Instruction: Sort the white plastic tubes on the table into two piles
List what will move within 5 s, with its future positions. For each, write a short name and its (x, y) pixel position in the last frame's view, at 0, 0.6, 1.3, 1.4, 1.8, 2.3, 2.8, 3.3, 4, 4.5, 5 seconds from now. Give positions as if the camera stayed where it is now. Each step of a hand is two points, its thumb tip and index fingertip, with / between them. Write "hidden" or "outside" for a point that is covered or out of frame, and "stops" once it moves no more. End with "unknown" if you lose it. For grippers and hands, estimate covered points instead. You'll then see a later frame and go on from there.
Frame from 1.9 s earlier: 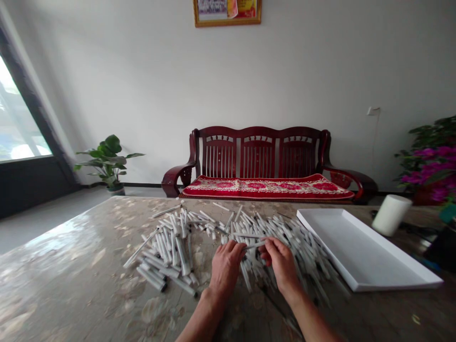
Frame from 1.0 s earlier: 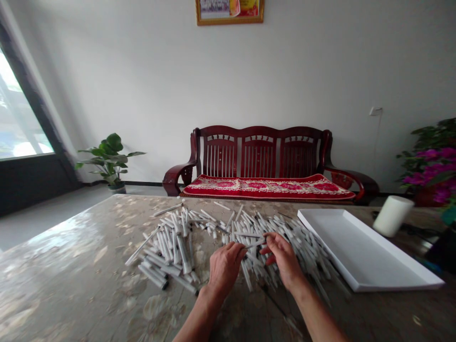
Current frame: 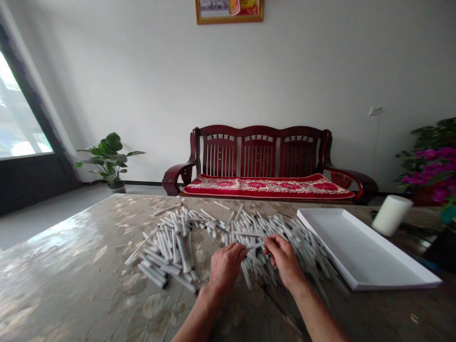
white plastic pen tube: (254, 247) (251, 242) (241, 248) (240, 247) (231, 236) (237, 239) (247, 237) hidden hidden hidden hidden
left hand: (244, 250)/(245, 254) (239, 248)/(242, 251) (236, 245)/(237, 249) (232, 244)/(232, 248) (236, 236)/(237, 240) (245, 241)/(243, 242) (230, 238)/(231, 232) (198, 248)/(201, 241) (202, 252)/(209, 244) (211, 255)/(215, 251) (240, 240)/(238, 242)
right hand: (265, 238)/(265, 244) (269, 237)/(267, 236) (284, 232)/(283, 236) (291, 230)/(290, 235) (280, 235)/(277, 233) (248, 252)/(248, 260) (256, 249)/(252, 241) (228, 285)/(221, 269) (239, 265)/(229, 255) (239, 259)/(232, 252) (255, 251)/(255, 263)

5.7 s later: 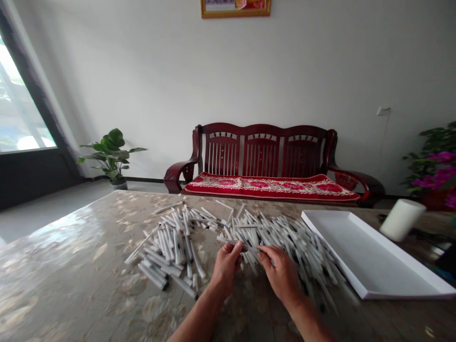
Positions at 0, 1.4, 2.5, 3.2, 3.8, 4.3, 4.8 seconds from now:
white plastic pen tube: (247, 247) (246, 246) (246, 247) (252, 245) (269, 240) hidden hidden
left hand: (243, 240)/(244, 251) (245, 241)/(244, 249) (234, 235)/(241, 233) (246, 246)/(243, 240) (223, 231)/(224, 238) (206, 251)/(205, 242) (199, 254)/(204, 249)
right hand: (261, 251)/(256, 250) (263, 249)/(259, 249) (262, 251)/(258, 263) (266, 251)/(257, 246) (279, 248)/(273, 244) (236, 285)/(229, 269) (246, 271)/(241, 264)

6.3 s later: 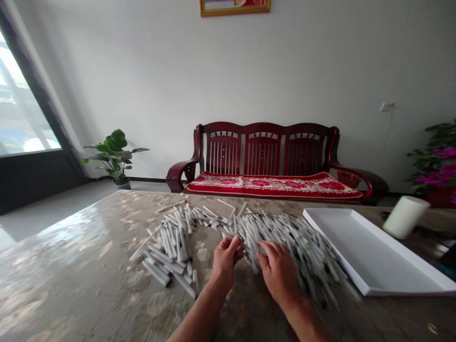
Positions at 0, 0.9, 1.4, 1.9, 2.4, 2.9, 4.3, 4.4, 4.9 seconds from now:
white plastic pen tube: (250, 248) (255, 237) (253, 244) (253, 243) (253, 240) (254, 242) (250, 241) (250, 240) (253, 243)
left hand: (240, 235)/(238, 242) (242, 238)/(237, 229) (244, 238)/(244, 240) (245, 237)/(245, 244) (244, 234)/(244, 238) (245, 235)/(245, 239) (238, 233)/(237, 240) (236, 231)/(234, 239) (243, 234)/(241, 242)
right hand: (261, 251)/(257, 244) (274, 239)/(271, 241) (264, 246)/(263, 253) (263, 246)/(260, 248) (265, 243)/(262, 238) (267, 240)/(261, 244) (264, 247)/(257, 242) (264, 247)/(258, 240) (264, 244)/(260, 246)

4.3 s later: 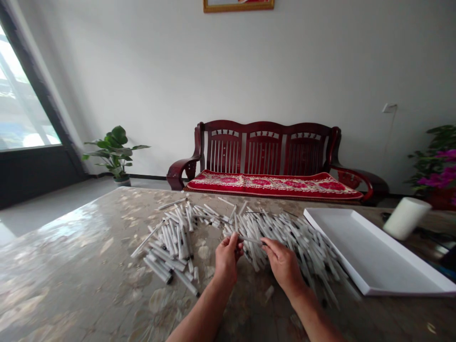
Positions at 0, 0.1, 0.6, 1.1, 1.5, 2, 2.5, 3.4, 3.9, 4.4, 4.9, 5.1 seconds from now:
white plastic pen tube: (252, 240) (252, 239) (254, 242) (260, 249) hidden hidden hidden hidden hidden hidden hidden hidden
large heap of white plastic tubes: (289, 242) (289, 242) (289, 242) (289, 242) (284, 244) (282, 241) (281, 234) (282, 235) stops
left hand: (240, 231)/(238, 239) (238, 230)/(235, 238) (245, 233)/(242, 241) (236, 232)/(233, 236) (268, 278)/(252, 239) (294, 300)/(273, 248) unknown
right hand: (265, 246)/(258, 241) (266, 246)/(259, 240) (265, 243)/(261, 245) (280, 239)/(277, 237) (294, 234)/(293, 224) (301, 275)/(304, 246) (297, 260)/(297, 238) (277, 275)/(263, 258) (258, 264)/(245, 262) (258, 265)/(245, 262) (265, 251)/(261, 261) (266, 250)/(261, 256)

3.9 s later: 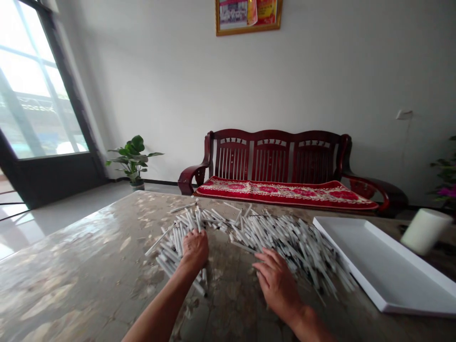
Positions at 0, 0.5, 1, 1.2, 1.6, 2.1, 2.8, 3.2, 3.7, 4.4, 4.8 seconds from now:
left hand: (202, 242)/(203, 238) (213, 248)/(214, 238) (260, 247)/(255, 251) (259, 247)/(254, 252) (261, 246)/(255, 253) (260, 247)/(256, 251) (261, 247)/(256, 250) (259, 246)/(255, 251) (254, 243)/(250, 248) (254, 242)/(250, 247) (253, 240)/(254, 240)
right hand: (264, 269)/(252, 267) (264, 270)/(252, 267) (272, 257)/(267, 267) (272, 256)/(267, 262) (274, 254)/(269, 256) (275, 253)/(270, 262) (276, 253)/(270, 258) (274, 253)/(268, 252) (278, 254)/(274, 246) (295, 248)/(292, 240) (273, 254)/(267, 256)

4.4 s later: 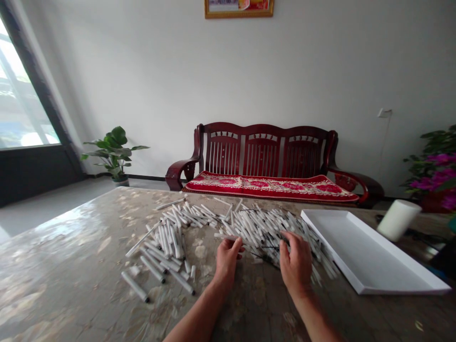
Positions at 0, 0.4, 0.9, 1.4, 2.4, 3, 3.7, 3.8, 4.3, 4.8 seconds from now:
white plastic pen tube: (235, 239) (245, 240) (252, 244) hidden hidden hidden hidden hidden hidden hidden
white plastic pen tube: hidden hidden hidden hidden hidden hidden (237, 240) (244, 242) (249, 242) (237, 244)
left hand: (244, 236)/(239, 242) (242, 235)/(243, 235) (235, 232)/(233, 232) (205, 256)/(205, 251) (217, 242)/(220, 235) (195, 241)/(202, 238) (227, 245)/(232, 246) (233, 246)/(238, 247) (242, 247)/(244, 252) (228, 229)/(226, 232)
right hand: (284, 241)/(280, 233) (262, 247)/(256, 249) (264, 245)/(261, 240) (265, 304)/(270, 314) (249, 269)/(241, 252) (222, 277)/(213, 263) (256, 242)/(252, 233) (258, 241)/(256, 232) (256, 239)/(251, 241) (254, 243)/(249, 250)

